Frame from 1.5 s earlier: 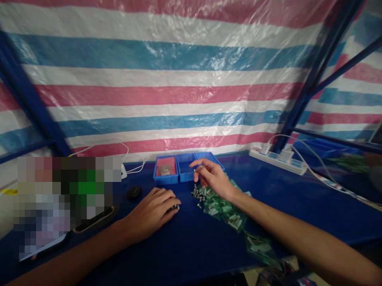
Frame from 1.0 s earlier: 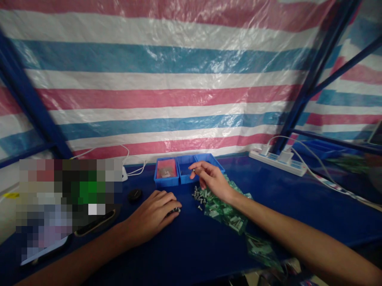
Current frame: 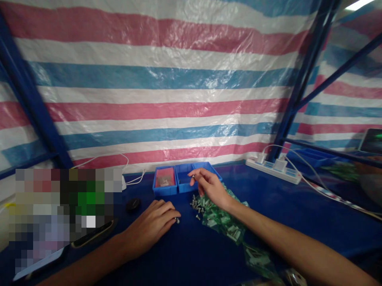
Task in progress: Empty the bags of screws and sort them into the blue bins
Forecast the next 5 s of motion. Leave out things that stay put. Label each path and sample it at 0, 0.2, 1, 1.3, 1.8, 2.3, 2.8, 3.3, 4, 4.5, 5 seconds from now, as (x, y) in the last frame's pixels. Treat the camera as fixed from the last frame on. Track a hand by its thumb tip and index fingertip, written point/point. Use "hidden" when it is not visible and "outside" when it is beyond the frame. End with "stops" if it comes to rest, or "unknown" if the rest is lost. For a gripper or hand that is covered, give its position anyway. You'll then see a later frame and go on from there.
left hand: (176, 220)/(182, 219) (176, 220)/(182, 218) (176, 220)/(181, 209) (176, 221)/(182, 213) (177, 221)/(182, 213) (173, 215)/(181, 209) (172, 219)/(178, 213) (174, 220)/(165, 220) (174, 220)/(168, 219) stops
right hand: (194, 173)/(189, 175) (194, 173)/(189, 175) (194, 173)/(190, 175) (193, 174)/(189, 176) (193, 174)/(189, 176) (193, 174)/(189, 176) (192, 175)/(188, 177) (192, 176)/(188, 177) (192, 175)/(188, 177) (190, 180)/(189, 176) (190, 179)/(189, 177)

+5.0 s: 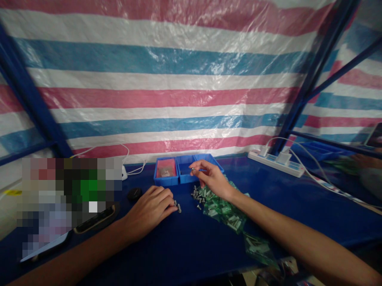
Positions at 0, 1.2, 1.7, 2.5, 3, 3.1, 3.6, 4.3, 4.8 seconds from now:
left hand: (178, 208)/(171, 208) (176, 209)/(178, 199) (176, 211)/(179, 206) (177, 212)/(178, 210) (177, 211)/(178, 210) (178, 210)/(178, 209) (177, 209)/(179, 210) (176, 209)/(179, 209) (176, 211)/(181, 204)

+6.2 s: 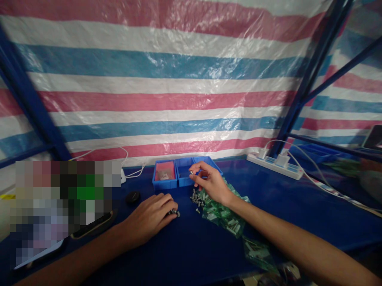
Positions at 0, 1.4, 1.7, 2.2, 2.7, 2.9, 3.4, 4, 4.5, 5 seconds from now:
small silver screw: (191, 172) (192, 172) (192, 172) (194, 169) stops
right hand: (190, 176)/(192, 173) (189, 176)/(193, 171) (189, 176)/(193, 172) (194, 168)/(191, 167) (200, 164)/(194, 164) (198, 164)/(195, 163) (196, 167)/(196, 167) (199, 163)/(193, 164) (198, 164)/(194, 163) (198, 166)/(192, 167)

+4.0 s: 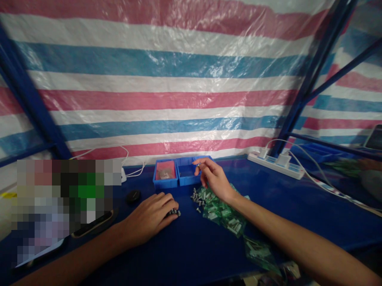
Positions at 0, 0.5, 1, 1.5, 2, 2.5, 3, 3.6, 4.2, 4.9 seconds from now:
right hand: (199, 163)/(194, 164) (199, 163)/(195, 162) (198, 165)/(192, 166) (196, 166)/(192, 163) (191, 172)/(194, 169) (192, 172)/(195, 169) (196, 165)/(191, 163) (197, 166)/(193, 162) (197, 165)/(194, 164) (202, 164)/(195, 166)

